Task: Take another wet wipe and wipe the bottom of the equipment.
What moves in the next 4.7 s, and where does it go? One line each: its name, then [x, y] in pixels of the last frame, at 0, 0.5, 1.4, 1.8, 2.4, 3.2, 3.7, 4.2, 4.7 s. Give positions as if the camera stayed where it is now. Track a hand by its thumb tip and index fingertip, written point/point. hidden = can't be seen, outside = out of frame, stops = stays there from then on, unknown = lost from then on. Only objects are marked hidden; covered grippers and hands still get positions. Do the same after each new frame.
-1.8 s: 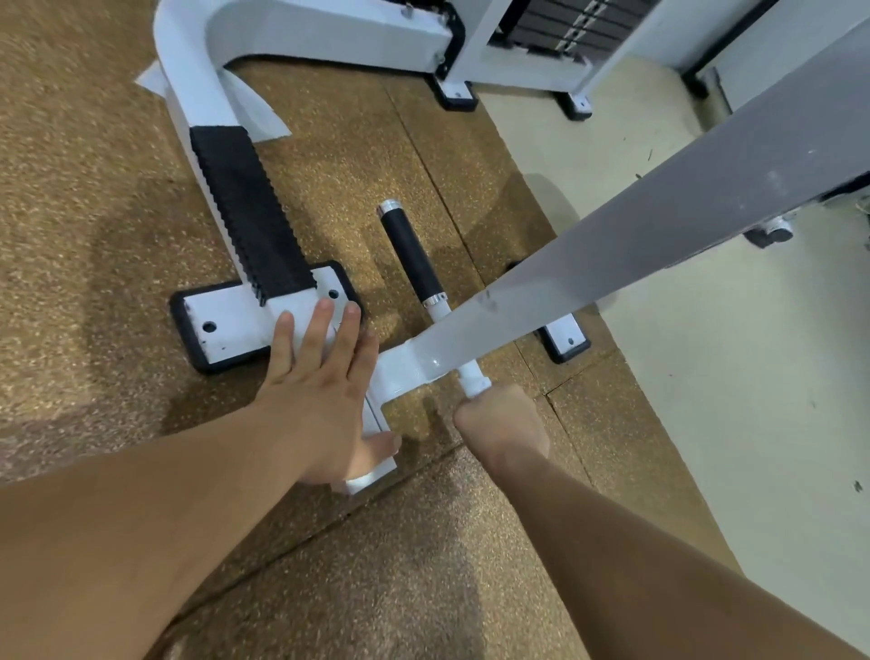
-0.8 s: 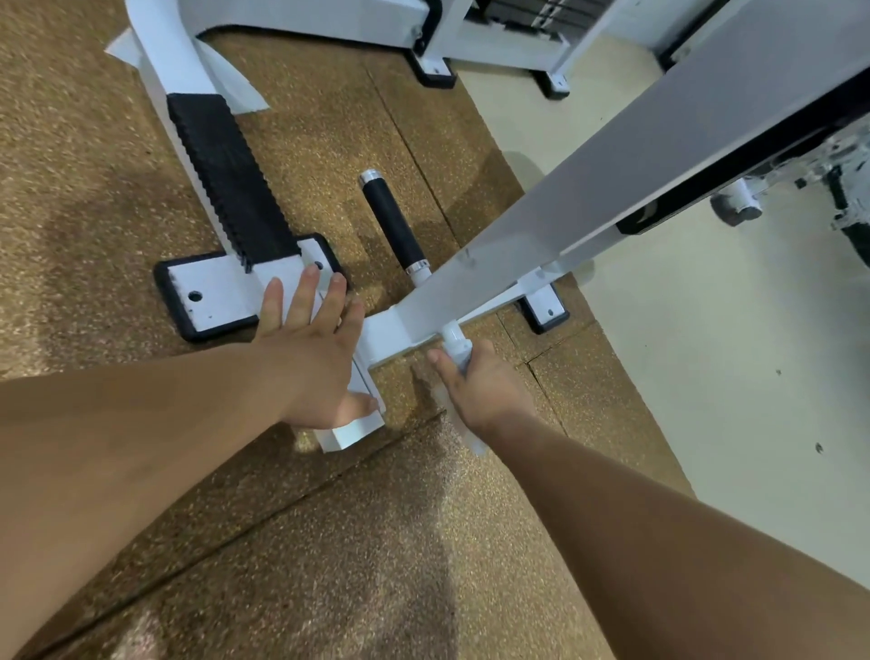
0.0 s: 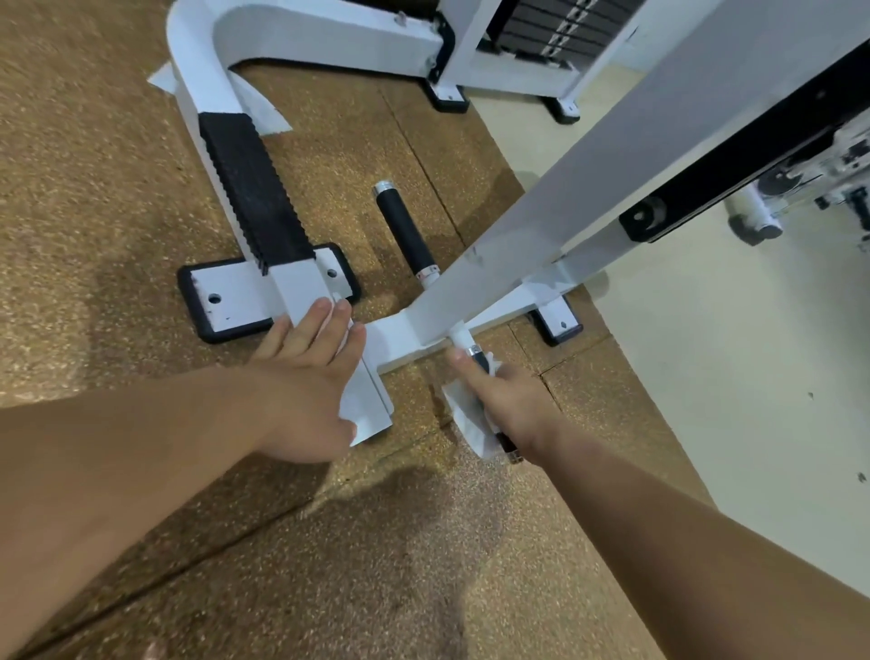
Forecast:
white wet wipe: [470, 412] [484, 427] [483, 382] [469, 362] [506, 337] [476, 382] [510, 359] [529, 459] [520, 464]
left hand: [354, 426]/[361, 324] [358, 430]/[364, 324] [353, 428]/[363, 324] [353, 427]/[365, 324] [395, 423]/[425, 343] [440, 449]/[460, 406] [441, 434]/[471, 386] [437, 441]/[459, 406] [465, 461]/[471, 445]
right hand: [455, 351]/[466, 394] [524, 380]/[508, 409] [494, 388]/[482, 391] [482, 409]/[463, 327] [502, 392]/[499, 326] [476, 374]/[468, 390] [512, 388]/[513, 380] [542, 459]/[537, 461] [545, 468]/[527, 468]

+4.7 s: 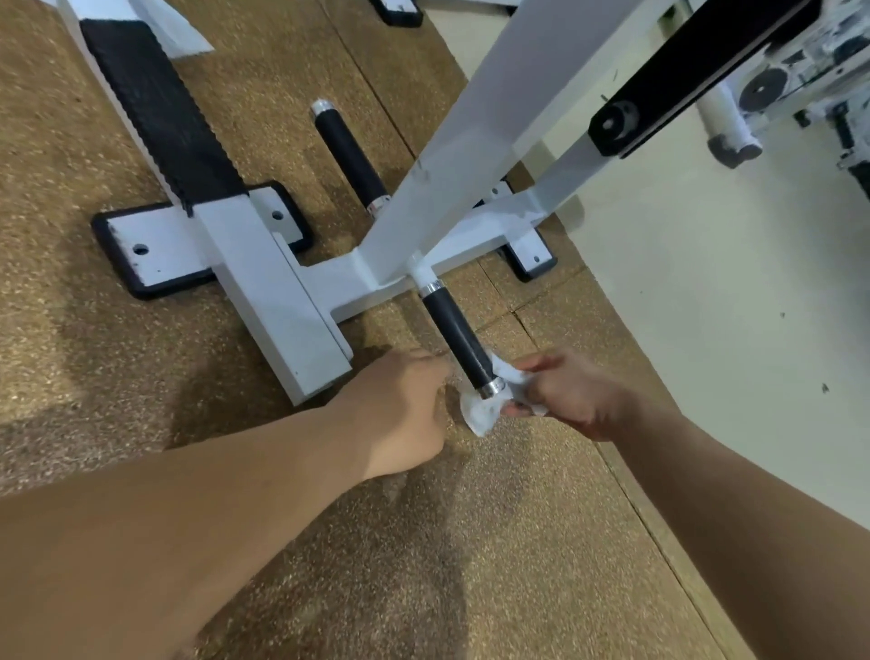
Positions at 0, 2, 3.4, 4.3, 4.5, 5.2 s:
white wet wipe: [492, 399] [447, 345] [445, 381] [537, 303] [489, 289] [444, 291]
left hand: [432, 400]/[438, 384] [486, 365]/[467, 344] [434, 384]/[454, 355] [415, 341]/[409, 324] [391, 321]/[405, 299] [366, 331]/[382, 310]
right hand: [518, 401]/[499, 402] [488, 311]/[475, 328] [513, 314]/[507, 348] [605, 254]/[581, 264] [449, 273]/[463, 263] [426, 296]/[443, 295]

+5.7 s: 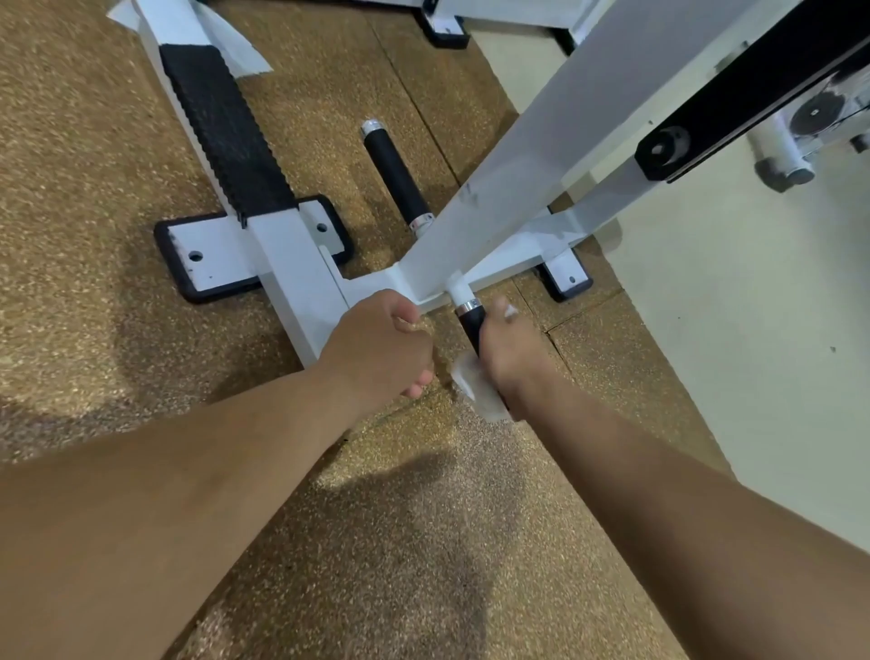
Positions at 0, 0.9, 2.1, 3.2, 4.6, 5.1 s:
white wet wipe: [478, 384] [452, 305] [484, 336] [554, 248] [235, 301] [341, 162]
left hand: [423, 340]/[426, 317] [415, 376]/[428, 369] [395, 356]/[409, 349] [405, 361]/[424, 365] [280, 253]/[280, 270] [255, 119]/[232, 128]
right hand: [500, 293]/[475, 342] [436, 337]/[482, 283] [458, 391]/[459, 328] [544, 247]/[534, 273] [316, 200]/[259, 243] [418, 126]/[388, 150]

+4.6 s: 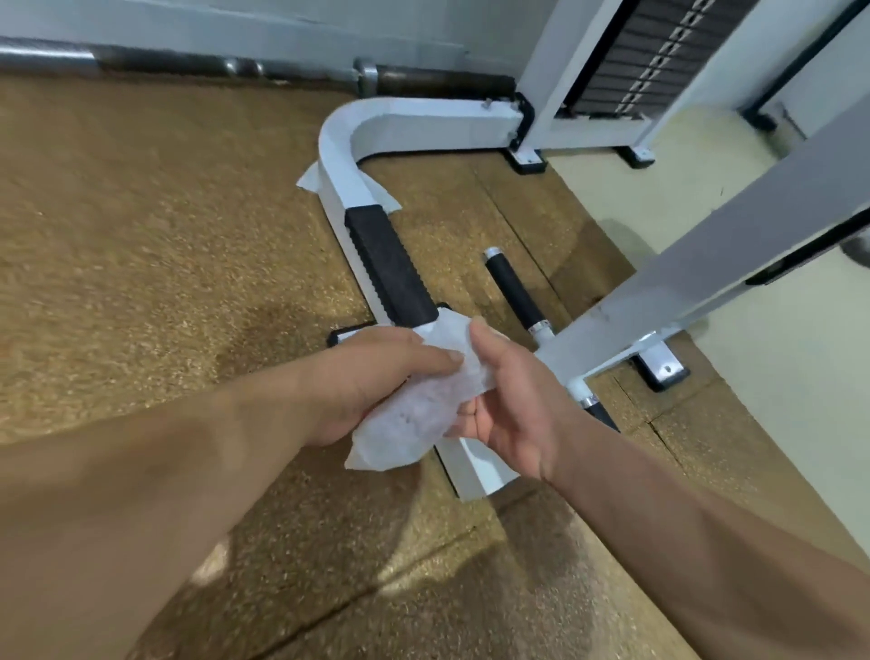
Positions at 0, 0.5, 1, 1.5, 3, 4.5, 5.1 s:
white wet wipe: [419, 401] [485, 288] [567, 229] [471, 281] [484, 292] [495, 306] [511, 318]
left hand: [463, 366]/[451, 377] [426, 262]/[403, 266] [420, 289]/[393, 237] [424, 287]/[399, 232] [426, 285]/[404, 237] [425, 286]/[409, 241] [425, 281]/[412, 236]
right hand: [481, 323]/[432, 354] [552, 262]/[521, 277] [628, 183]/[611, 200] [442, 288]/[498, 261] [484, 278]/[491, 288] [467, 278]/[484, 288] [524, 329]/[541, 308]

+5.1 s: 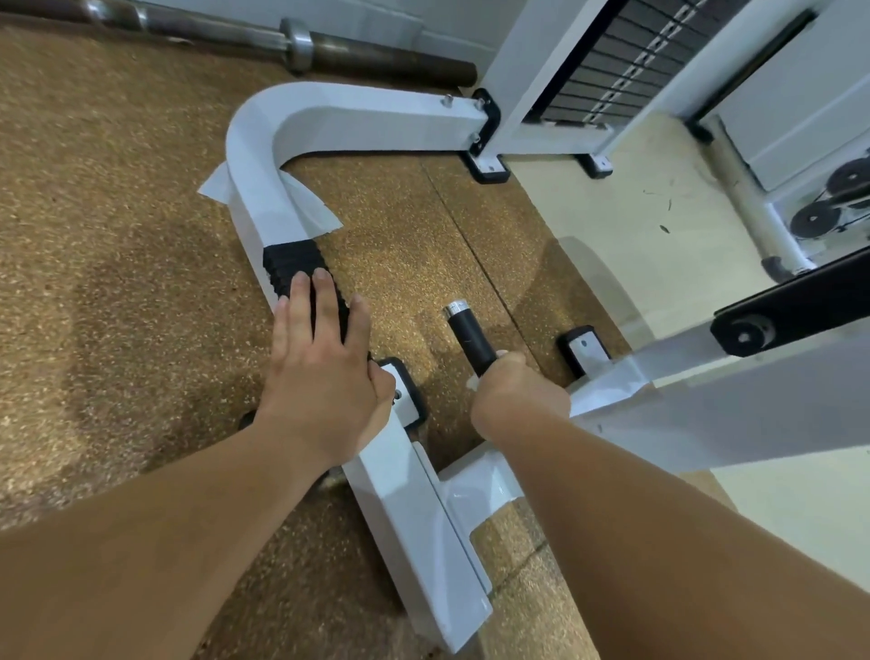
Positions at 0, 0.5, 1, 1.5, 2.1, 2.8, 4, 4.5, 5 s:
white wet wipe: [476, 382] [452, 362] [457, 366] [461, 370] [447, 396] [424, 439] [437, 404] [429, 392] [440, 335]
left hand: [374, 358]/[357, 290] [375, 363]/[360, 305] [376, 361]/[362, 302] [373, 368]/[361, 321] [373, 352]/[370, 304] [435, 409]/[451, 386] [408, 378]/[396, 385] [438, 391]/[435, 401] [464, 261]/[441, 300]
right hand: [492, 401]/[510, 370] [422, 331]/[453, 338] [488, 400]/[491, 386] [417, 288]/[450, 307] [501, 413]/[510, 375] [445, 394]/[430, 410] [438, 371]/[413, 381] [421, 349]/[403, 365] [416, 432]/[422, 470]

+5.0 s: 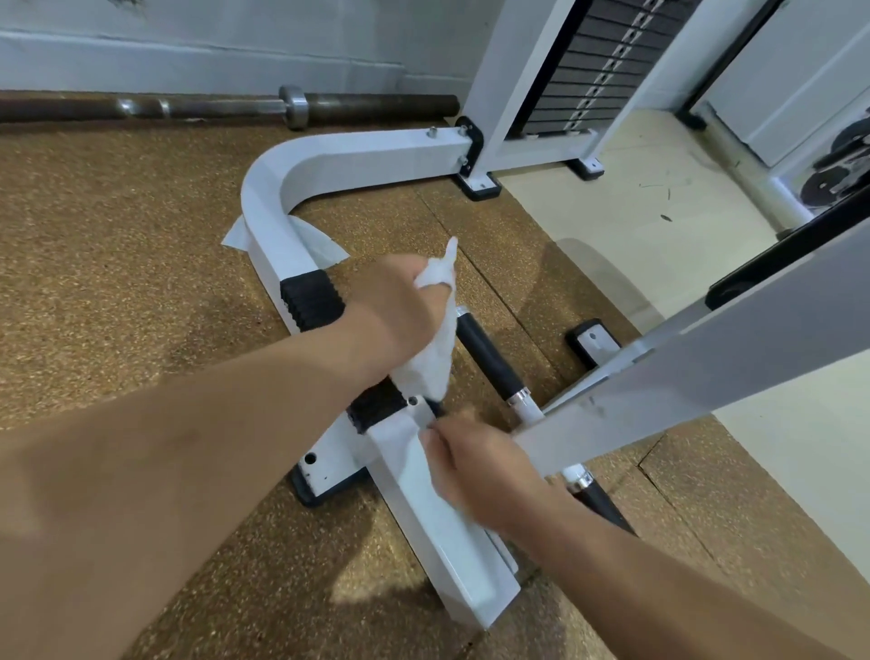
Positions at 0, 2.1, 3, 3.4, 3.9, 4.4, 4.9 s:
white wet wipe: [435, 333] [488, 383] [472, 385] [491, 326] [462, 315] [463, 276] [495, 369]
left hand: [449, 266]/[431, 301] [485, 380]/[491, 376] [460, 340]/[456, 342] [487, 383]/[509, 319] [459, 349]/[469, 332] [480, 304]/[470, 304] [532, 393]/[536, 386]
right hand: [428, 426]/[438, 462] [433, 449]/[450, 469] [433, 440]/[443, 468] [433, 440]/[442, 469] [431, 440]/[445, 468] [433, 443]/[447, 475] [439, 455]/[438, 454]

